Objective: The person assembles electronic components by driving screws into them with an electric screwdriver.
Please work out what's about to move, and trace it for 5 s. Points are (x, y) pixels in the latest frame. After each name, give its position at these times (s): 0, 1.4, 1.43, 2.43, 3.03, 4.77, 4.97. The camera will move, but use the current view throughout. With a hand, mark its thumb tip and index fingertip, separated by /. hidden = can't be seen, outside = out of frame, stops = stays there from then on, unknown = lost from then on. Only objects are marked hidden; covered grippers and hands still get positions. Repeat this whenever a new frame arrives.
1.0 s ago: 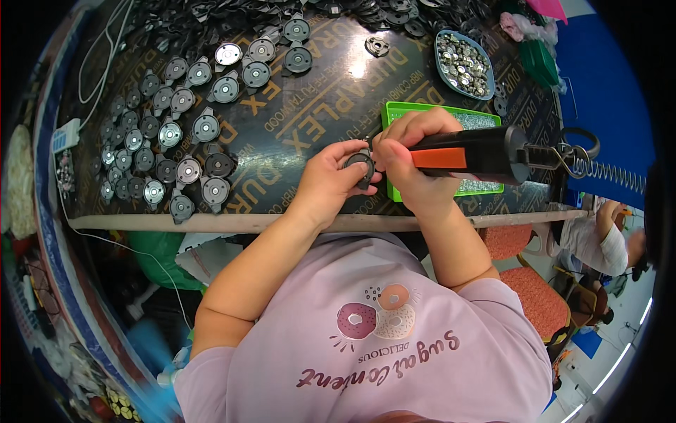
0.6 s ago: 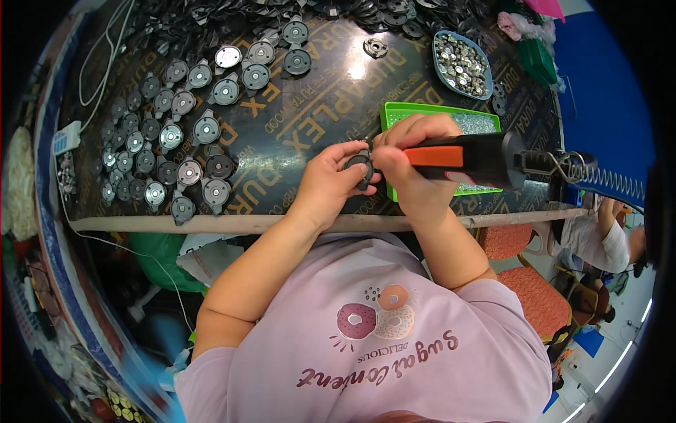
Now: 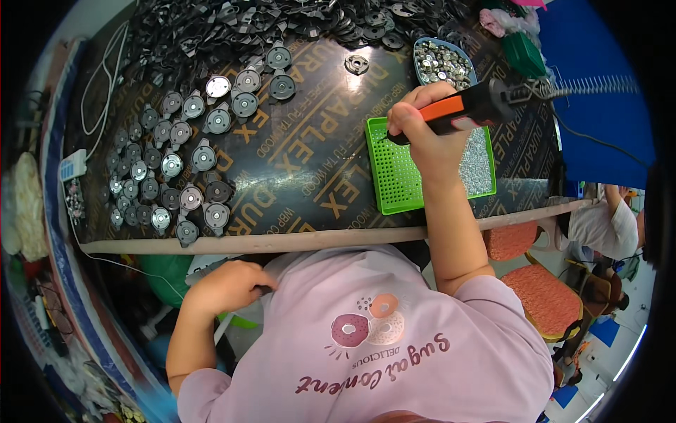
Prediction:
black and orange electric screwdriver: (452, 112) (457, 150) (452, 151) (439, 161) (439, 158) (463, 176) (466, 176)
round black plastic component: (282, 87) (349, 181) (348, 180) (350, 183) stops
left hand: (259, 294)/(275, 286) (353, 184)/(354, 158) (352, 183)/(354, 158) (353, 184)/(356, 160) (353, 182)/(355, 158) (355, 179)/(360, 171) (350, 174)/(357, 169)
right hand: (389, 111)/(416, 107) (400, 147)/(426, 140) (392, 149)/(420, 140) (362, 164)/(393, 150) (368, 160)/(399, 147) (418, 181)/(430, 161) (411, 177)/(431, 160)

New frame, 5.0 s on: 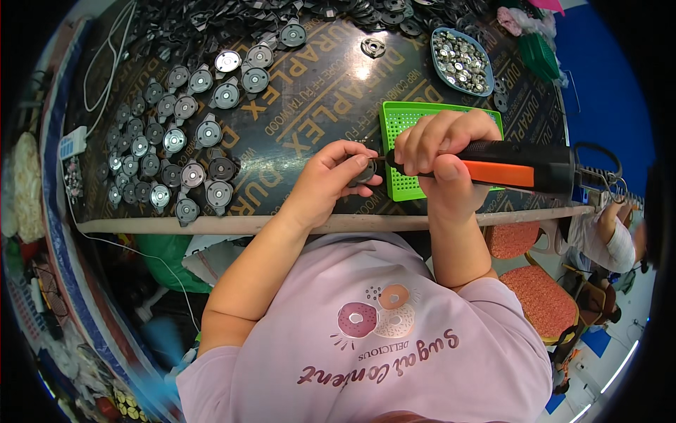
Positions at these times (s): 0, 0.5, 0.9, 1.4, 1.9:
black and orange electric screwdriver: (486, 165) (483, 165) (483, 162) (464, 163) (448, 175)
right hand: (432, 160)/(451, 146) (425, 160)/(452, 146) (421, 159)/(451, 146) (380, 161)/(417, 147) (367, 165)/(402, 154)

